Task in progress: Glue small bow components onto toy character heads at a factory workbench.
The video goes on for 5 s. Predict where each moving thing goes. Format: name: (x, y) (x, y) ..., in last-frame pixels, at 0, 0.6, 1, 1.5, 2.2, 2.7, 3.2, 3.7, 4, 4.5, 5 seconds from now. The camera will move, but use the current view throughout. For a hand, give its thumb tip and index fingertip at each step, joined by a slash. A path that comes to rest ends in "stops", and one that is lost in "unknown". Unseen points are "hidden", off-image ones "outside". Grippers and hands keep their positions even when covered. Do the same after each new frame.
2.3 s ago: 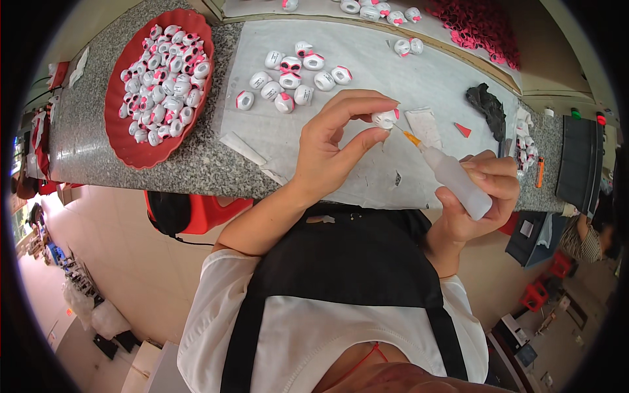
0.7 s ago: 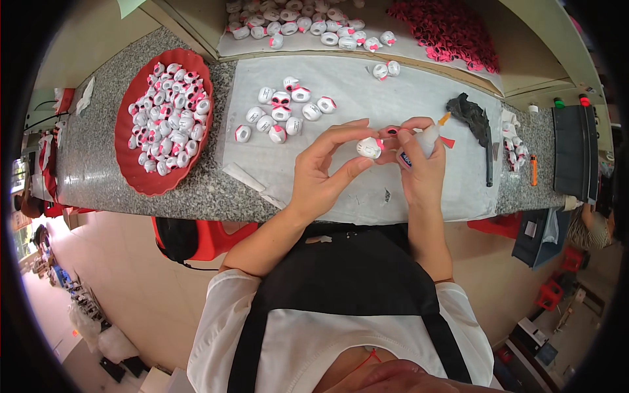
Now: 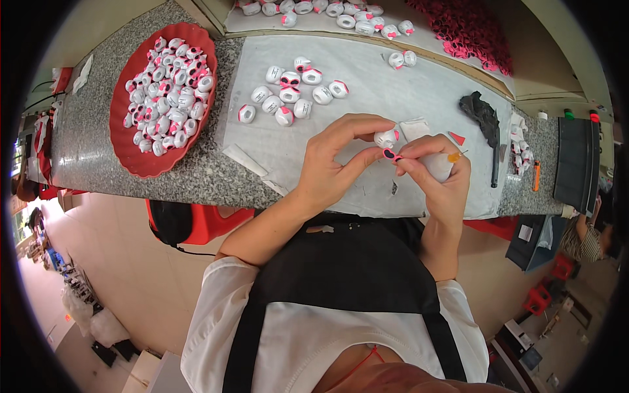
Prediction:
translucent glue bottle with orange nozzle: (438, 164) (433, 158) (427, 151) (428, 163) (428, 155) (427, 155) (418, 151) (428, 142) (438, 137) (462, 173) (437, 183)
white toy cat head with pink bow: (386, 138) (389, 139) (391, 143) (392, 159) (393, 146) (390, 148) (381, 149) (307, 92) stops
white toy cat head with pink bow: (396, 60) (396, 60) (396, 60) (396, 60) (396, 60) (396, 60) (396, 60) (389, 65) (384, 69) (371, 121) (370, 122)
left hand: (379, 154)/(384, 124) (381, 154)/(385, 128) (382, 156)/(388, 132) (381, 170)/(386, 150) (385, 160)/(388, 136) (387, 163)/(387, 139) (379, 164)/(380, 144) (393, 71)/(401, 56) (388, 84)/(394, 66) (369, 134)/(369, 104) (369, 142)/(367, 103)
right hand: (404, 162)/(409, 156) (401, 159)/(415, 128) (393, 157)/(395, 131) (393, 173)/(397, 147) (398, 161)/(396, 134) (398, 162)/(396, 137) (393, 161)/(386, 136) (423, 146)/(429, 113) (440, 148)/(439, 122) (457, 188)/(483, 163) (410, 204)/(462, 180)

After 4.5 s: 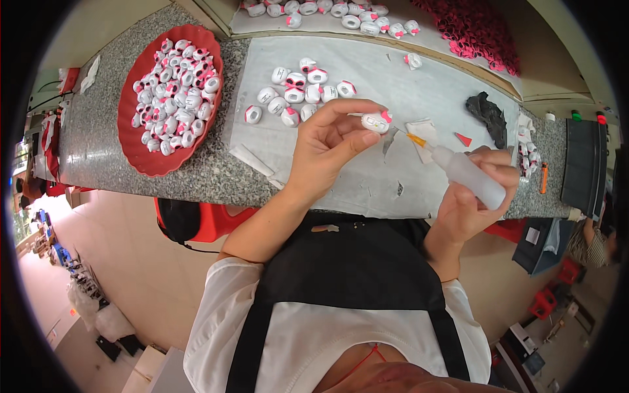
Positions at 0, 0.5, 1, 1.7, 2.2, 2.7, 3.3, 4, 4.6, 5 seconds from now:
translucent glue bottle with orange nozzle: (466, 175) (440, 185) (444, 184) (437, 183) (448, 172) (462, 29) (442, 22) (437, 141) (418, 151) (428, 152)
white toy cat head with pink bow: (375, 122) (374, 123) (372, 123) (374, 128) (373, 122) (365, 116) (368, 117) (377, 122) (379, 132) (391, 149)
tiny pink toy sunglasses: hidden hidden hidden hidden hidden hidden hidden (385, 140) (379, 140) (392, 158)
left hand: (374, 135)/(374, 105) (374, 143)/(372, 104) (372, 141)/(371, 104) (380, 144)/(381, 111) (377, 142)/(380, 108) (365, 137)/(362, 100) (370, 137)/(369, 102) (374, 138)/(377, 109) (375, 144)/(378, 120) (378, 158)/(384, 137)
right hand: (460, 190)/(487, 165) (413, 205)/(465, 182) (423, 200)/(469, 180) (409, 198)/(464, 180) (432, 179)/(471, 164) (452, 35)/(457, 22) (436, 25)/(439, 15) (399, 143)/(404, 133) (387, 149)/(398, 122) (389, 164)/(392, 133)

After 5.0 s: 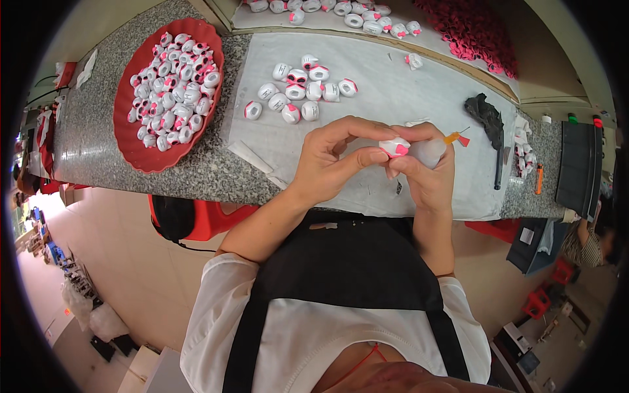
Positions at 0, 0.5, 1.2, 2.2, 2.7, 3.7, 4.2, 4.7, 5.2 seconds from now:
translucent glue bottle with orange nozzle: (429, 151) (429, 153) (428, 158) (428, 164) (432, 159) (428, 158) (431, 163) (418, 152) (421, 153)
white toy cat head with pink bow: (394, 147) (392, 149) (394, 146) (390, 161) (396, 164) (395, 155) (421, 159) (371, 121) (326, 92)
left hand: (380, 156)/(386, 135) (380, 158)/(387, 140) (383, 157)/(390, 136) (387, 180)/(385, 161) (387, 180)/(394, 158) (395, 168)/(394, 150) (424, 167)/(428, 148) (352, 81)/(350, 71) (342, 92)/(342, 78)
right hand: (390, 162)/(394, 131) (395, 162)/(396, 133) (397, 160)/(396, 130) (397, 172)/(398, 146) (409, 171)/(401, 144) (404, 163)/(404, 142) (429, 149)/(420, 138) (419, 135)/(422, 109) (405, 142)/(408, 121)

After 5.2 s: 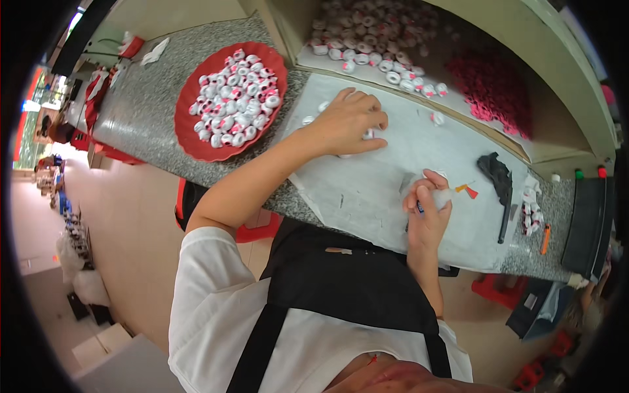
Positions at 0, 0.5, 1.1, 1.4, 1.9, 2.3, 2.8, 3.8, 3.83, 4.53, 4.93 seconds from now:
translucent glue bottle with orange nozzle: (434, 198) (437, 200) (495, 203) (471, 222) (448, 227) (448, 227) (448, 226) (446, 221) (446, 221) (472, 87) (483, 134)
white toy cat head with pink bow: (368, 134) (372, 124) (378, 113) stops
white toy cat head with pink bow: (437, 118) (444, 125) (401, 164) (406, 167) (406, 170) (404, 169) (404, 171) (404, 172) (405, 171) (399, 160) (393, 159)
left hand: (380, 138)/(382, 127) (433, 128)/(442, 124) (406, 174)/(412, 160) (404, 185)/(411, 158) (404, 189)/(412, 161) (404, 188)/(411, 160) (404, 190)/(411, 160) (404, 190)/(415, 164) (405, 190)/(416, 163) (399, 178)/(404, 148) (400, 179)/(405, 148)
right hand: (422, 187)/(428, 171) (429, 204)/(441, 182) (494, 214)/(503, 195) (467, 230)/(490, 216) (430, 239)/(467, 225) (425, 236)/(464, 227) (426, 233)/(467, 227) (424, 227)/(462, 220) (427, 226)/(464, 219) (466, 89)/(476, 82) (464, 130)/(464, 122)

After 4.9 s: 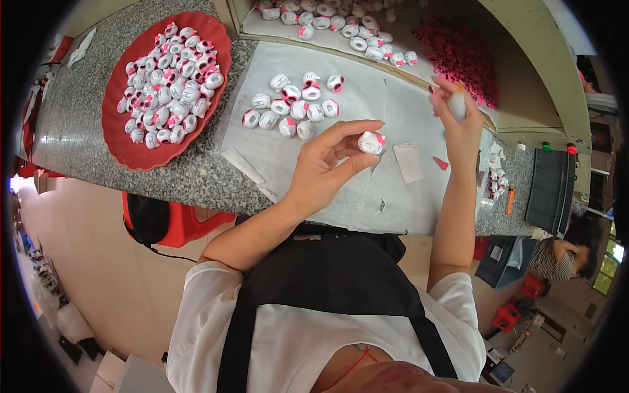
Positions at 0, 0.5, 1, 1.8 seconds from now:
translucent glue bottle with orange nozzle: (457, 104) (432, 178) (422, 172) (422, 180)
white toy cat head with pink bow: (371, 142) (379, 153) (383, 159) (392, 176)
tiny pink toy sunglasses: (432, 90) (393, 169) (383, 166) (391, 184)
left hand: (375, 162)/(379, 125) (375, 168)/(384, 143) (383, 175)/(389, 150) (384, 187)/(396, 167)
right hand: (436, 99)/(436, 91) (401, 175)/(409, 168) (390, 171)/(400, 164) (392, 186)/(394, 164)

